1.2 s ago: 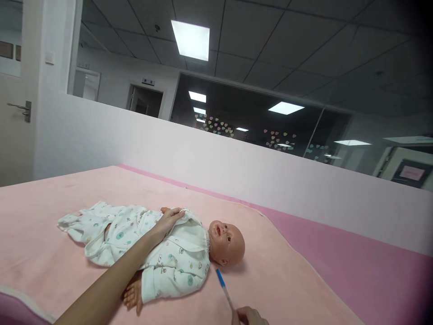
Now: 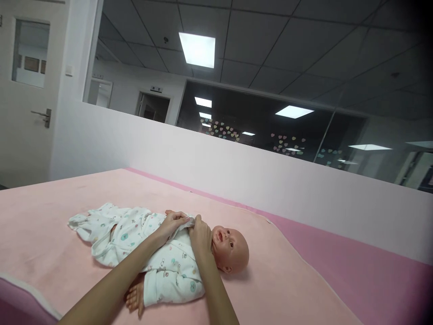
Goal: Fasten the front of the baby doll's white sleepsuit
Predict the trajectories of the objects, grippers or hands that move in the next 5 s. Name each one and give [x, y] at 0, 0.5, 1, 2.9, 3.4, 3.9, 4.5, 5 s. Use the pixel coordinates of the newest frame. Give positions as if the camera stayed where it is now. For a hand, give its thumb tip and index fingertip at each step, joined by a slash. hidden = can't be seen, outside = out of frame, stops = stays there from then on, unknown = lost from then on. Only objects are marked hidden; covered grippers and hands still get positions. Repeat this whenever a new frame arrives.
left hand: [191, 217]/[189, 221] [182, 205]/[184, 213] [185, 216]/[179, 219] [181, 217]/[170, 227] stops
right hand: [195, 224]/[195, 223] [200, 231]/[195, 227] [198, 231]/[192, 232] [244, 233]/[231, 233] [243, 236]/[233, 239] [240, 239]/[234, 242] [240, 237]/[234, 235] [248, 239]/[245, 234]

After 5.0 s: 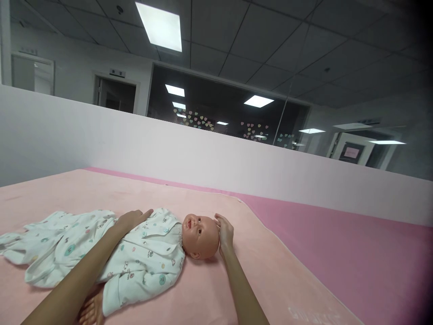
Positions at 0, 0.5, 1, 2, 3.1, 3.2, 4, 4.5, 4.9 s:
right hand: [218, 219]/[216, 215] [216, 214]/[209, 219] unknown

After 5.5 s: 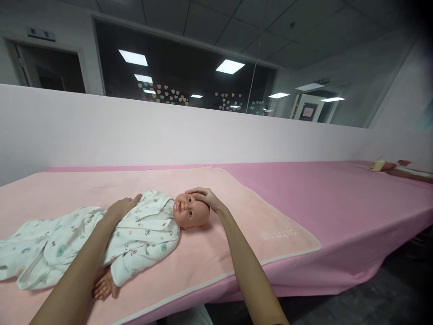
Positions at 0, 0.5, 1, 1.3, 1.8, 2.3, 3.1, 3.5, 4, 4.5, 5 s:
right hand: [193, 195]/[188, 193] [193, 204]/[188, 193] [199, 209]/[191, 194] [199, 211]/[191, 194] [184, 182]/[185, 194] [180, 193]/[176, 196] [190, 178]/[179, 180] [187, 183]/[181, 194] [187, 186]/[180, 192] [187, 185]/[180, 193] [189, 187]/[180, 188]

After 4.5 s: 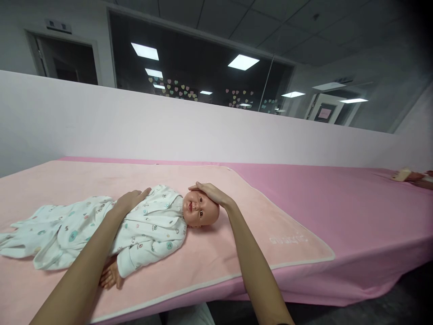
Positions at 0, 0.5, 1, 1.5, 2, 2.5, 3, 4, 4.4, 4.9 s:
left hand: [151, 189]/[143, 198] [151, 189]/[144, 198] [151, 189]/[143, 199] [151, 189]/[144, 198] [151, 189]/[144, 198] [149, 192]/[144, 196] [148, 189]/[147, 192] [171, 198]/[171, 200] [161, 187]/[163, 189] [161, 187]/[163, 188]
right hand: [197, 183]/[189, 189] [199, 184]/[190, 185] [199, 184]/[190, 188] [198, 186]/[191, 187] [197, 187]/[191, 187] [215, 171]/[205, 175] [164, 215]/[162, 217] [170, 223]/[163, 221] [164, 204]/[160, 202] [167, 197]/[160, 197]

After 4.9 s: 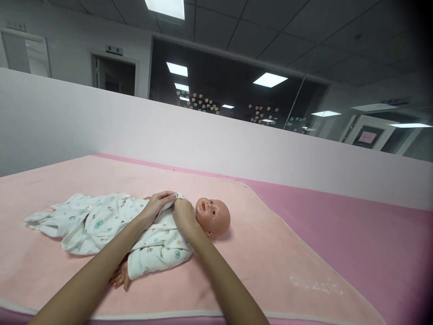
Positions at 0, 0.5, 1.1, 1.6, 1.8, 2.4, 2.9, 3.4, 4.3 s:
blue-capped thermometer-like stick: hidden [221, 263] [212, 250] stops
left hand: [177, 195]/[178, 196] [182, 202]/[182, 206] [183, 208]/[185, 211] [182, 213]/[184, 215] [181, 212]/[183, 214] [180, 213]/[183, 213] stops
right hand: [180, 205]/[173, 204] [240, 281]/[227, 271] [182, 221]/[176, 221] [185, 217]/[178, 214] [184, 215]/[177, 212] [183, 214]/[177, 210] [185, 214]/[178, 212] [186, 214]/[179, 214] [185, 215]/[182, 209]

